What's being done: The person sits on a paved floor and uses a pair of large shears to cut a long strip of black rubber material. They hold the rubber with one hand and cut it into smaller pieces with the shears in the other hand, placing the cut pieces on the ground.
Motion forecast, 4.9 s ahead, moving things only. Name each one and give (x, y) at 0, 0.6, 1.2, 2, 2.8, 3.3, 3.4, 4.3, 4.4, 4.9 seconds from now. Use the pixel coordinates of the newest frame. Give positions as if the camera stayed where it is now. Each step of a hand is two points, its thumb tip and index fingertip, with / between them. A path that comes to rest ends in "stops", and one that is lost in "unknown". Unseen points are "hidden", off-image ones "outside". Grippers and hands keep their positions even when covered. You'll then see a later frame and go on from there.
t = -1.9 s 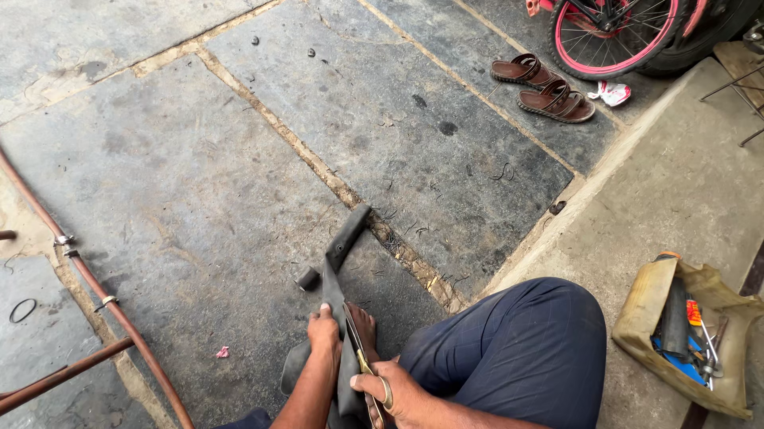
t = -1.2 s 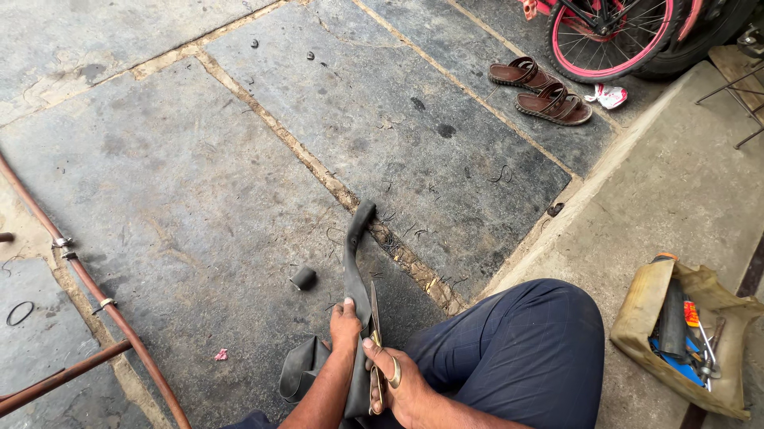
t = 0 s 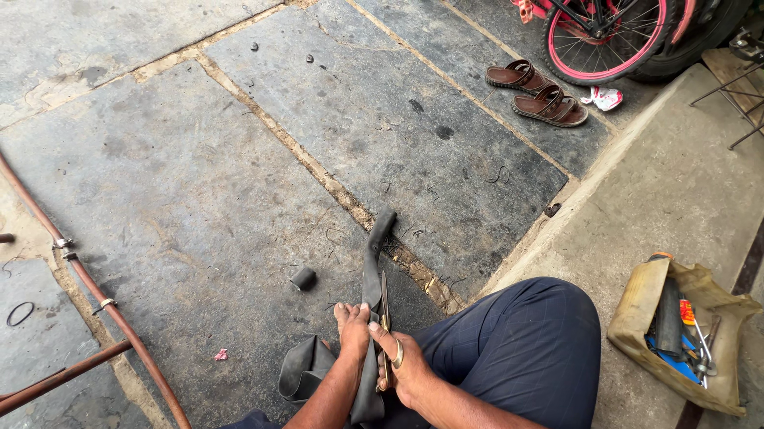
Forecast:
large brass-handled shears: (386, 324) (383, 325) (394, 317) (376, 339) (357, 352) (351, 351) (352, 351) (353, 348) (353, 344) (358, 333)
black rubber inner tube: (372, 298) (371, 299) (383, 301) (355, 318) (336, 308) (325, 302) (321, 298) (319, 286) (319, 286) (333, 284)
left hand: (364, 305)/(359, 303) (363, 307)/(361, 306) (373, 313)/(373, 310) (341, 280)/(367, 297) (332, 267)/(344, 276) (311, 251)/(325, 260) (312, 253)/(319, 253) (294, 252)/(301, 250) (294, 253)/(301, 251) (311, 260)/(318, 255)
right hand: (375, 324)/(378, 347) (371, 328)/(376, 348) (382, 315)/(384, 336) (367, 359)/(370, 364) (352, 377)/(358, 381) (351, 379)/(357, 383) (350, 379)/(355, 382) (348, 372)/(354, 375) (348, 370)/(354, 372) (352, 350)/(347, 352)

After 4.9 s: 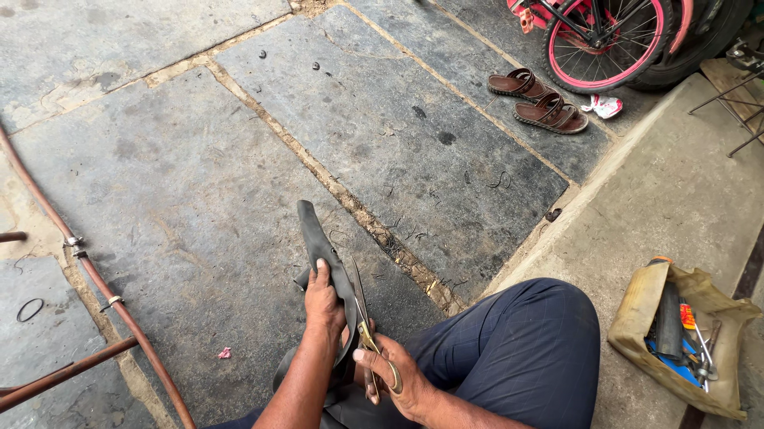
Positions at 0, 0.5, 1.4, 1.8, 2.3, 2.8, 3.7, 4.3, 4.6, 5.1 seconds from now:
black rubber inner tube: (340, 286) (338, 287) (336, 287) (334, 289) (332, 290) (337, 290) (340, 293) (327, 293) stops
left hand: (319, 262)/(326, 257) (317, 260)/(327, 259) (312, 259)/(328, 263) (312, 260)/(325, 262) (313, 262)/(327, 265) (318, 263)/(331, 266) (326, 269)/(336, 269) (308, 265)/(324, 265) stops
right hand: (359, 350)/(353, 352) (356, 352)/(356, 357) (353, 353)/(357, 361) (348, 362)/(356, 369) (347, 362)/(358, 366) (349, 356)/(356, 357) (349, 356)/(356, 350) (348, 360)/(358, 362) stops

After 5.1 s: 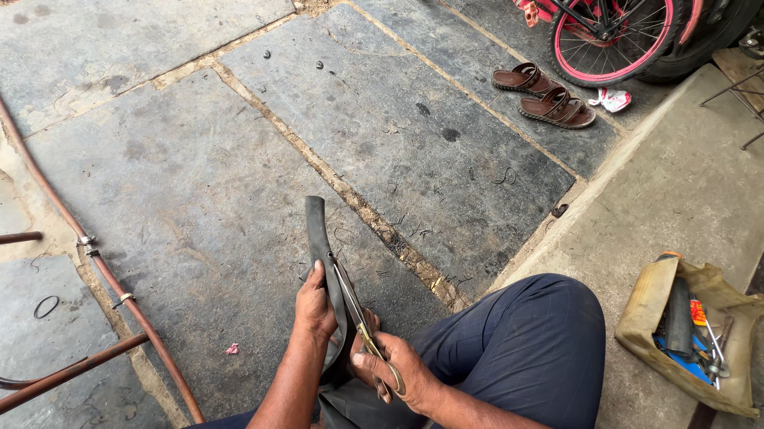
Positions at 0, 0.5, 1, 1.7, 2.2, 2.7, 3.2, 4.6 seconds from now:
large brass-handled shears: (364, 335) (365, 332) (365, 332) (365, 331) (364, 335) (366, 330) (378, 311) (370, 321)
black rubber inner tube: (334, 292) (339, 292) (337, 292) (336, 291) (333, 290) (341, 290) (362, 287) (347, 283)
left hand: (318, 262)/(332, 264) (324, 264)/(335, 265) (321, 263)/(330, 262) (319, 263)/(329, 260) (316, 262)/(327, 262) (325, 263)/(336, 261) (352, 272)/(364, 270) (330, 259)/(336, 260)
right hand: (356, 354)/(365, 362) (356, 352)/(362, 357) (357, 350)/(361, 358) (357, 350)/(360, 359) (356, 352)/(359, 361) (357, 347)/(358, 353) (374, 323)/(367, 332) (362, 341)/(360, 337)

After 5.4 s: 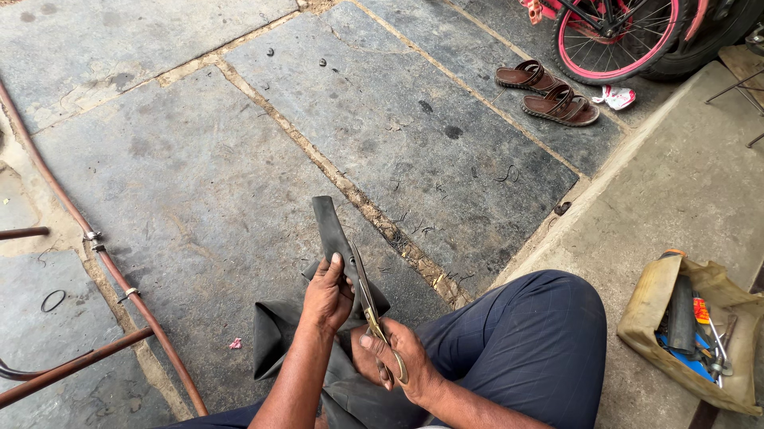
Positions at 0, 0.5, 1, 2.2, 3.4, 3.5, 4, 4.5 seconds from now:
large brass-handled shears: (374, 322) (374, 324) (379, 315) (382, 311) (387, 305) (386, 304) (387, 307) (393, 301)
black rubber inner tube: (349, 274) (349, 274) (358, 272) (360, 269) (370, 273) (371, 274) (372, 276) (380, 283)
left hand: (336, 256)/(339, 255) (334, 256)/(339, 257) (352, 264)/(355, 266) (358, 273)/(362, 275) (365, 274)/(370, 285) (364, 276)/(372, 283) (364, 276)/(372, 284) (372, 285)/(382, 293)
right hand: (363, 334)/(366, 338) (363, 341)/(367, 343) (368, 332)/(370, 335) (371, 329)/(365, 325) (375, 322)/(375, 327) (375, 322)/(376, 328) (372, 326)/(373, 329) (378, 318)/(376, 326)

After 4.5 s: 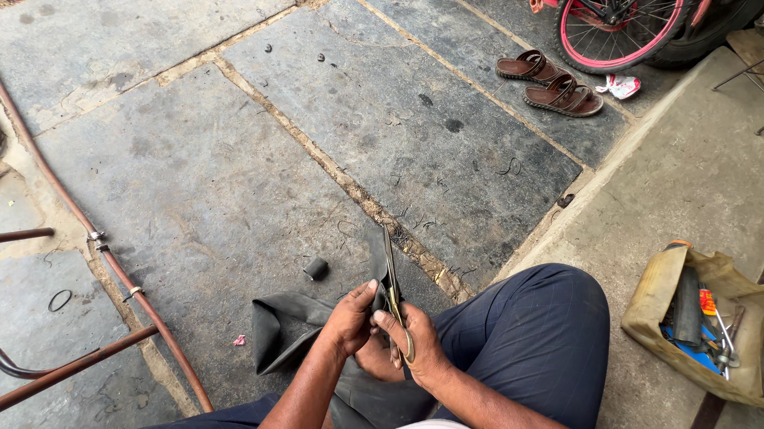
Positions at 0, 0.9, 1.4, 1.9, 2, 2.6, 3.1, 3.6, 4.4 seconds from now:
large brass-handled shears: (394, 298) (403, 295) (523, 251) (637, 327) hidden hidden hidden hidden hidden
black rubber inner tube: (381, 280) (386, 281) (370, 294) (364, 302) (366, 305) (362, 298) (363, 292) (356, 286) (370, 287)
small dark grey scrap: hidden hidden hidden hidden hidden hidden (607, 284) (384, 289) hidden
left hand: (373, 282)/(383, 290) (380, 292)/(386, 301) (349, 279)/(361, 280) (359, 288)/(357, 280) (358, 285)/(357, 280) (359, 286)/(358, 282) (359, 280)/(357, 275) (369, 293)/(370, 286) (378, 293)/(376, 282)
right hand: (379, 315)/(377, 323) (386, 307)/(389, 315) (502, 265)/(526, 268) (632, 353)/(654, 344) (612, 380)/(627, 371) (604, 399)/(614, 395) (593, 279)/(601, 274) (379, 298)/(379, 280) (398, 276)/(400, 274)

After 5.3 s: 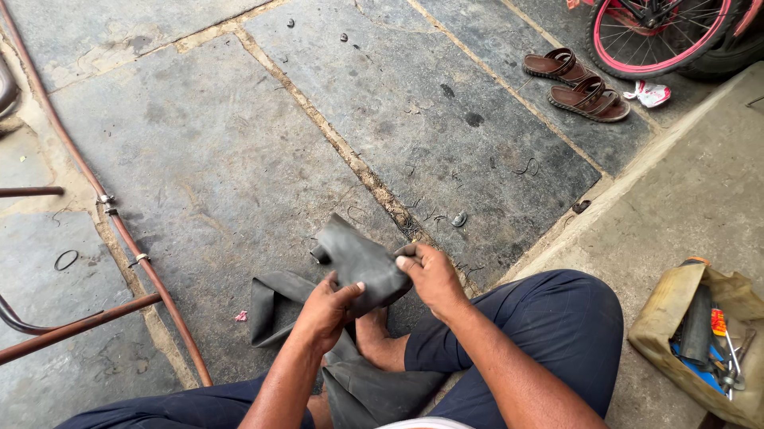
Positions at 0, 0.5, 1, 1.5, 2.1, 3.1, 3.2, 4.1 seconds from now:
black rubber inner tube: (370, 274) (374, 273) (368, 277) (368, 284) (368, 276) (381, 277) (386, 271) (393, 281)
left hand: (360, 285)/(348, 268) (342, 270)/(344, 256) (331, 264)/(337, 258) (290, 256)/(307, 257) (346, 277)/(332, 242) (360, 281)/(353, 242) (401, 306)/(380, 256) (321, 207)/(319, 217)
right hand: (399, 260)/(395, 256) (414, 249)/(407, 249) (402, 266)/(395, 249) (402, 261)/(397, 260) (412, 256)/(401, 242) (403, 268)/(403, 254) (403, 267)/(409, 255) (387, 286)/(379, 251)

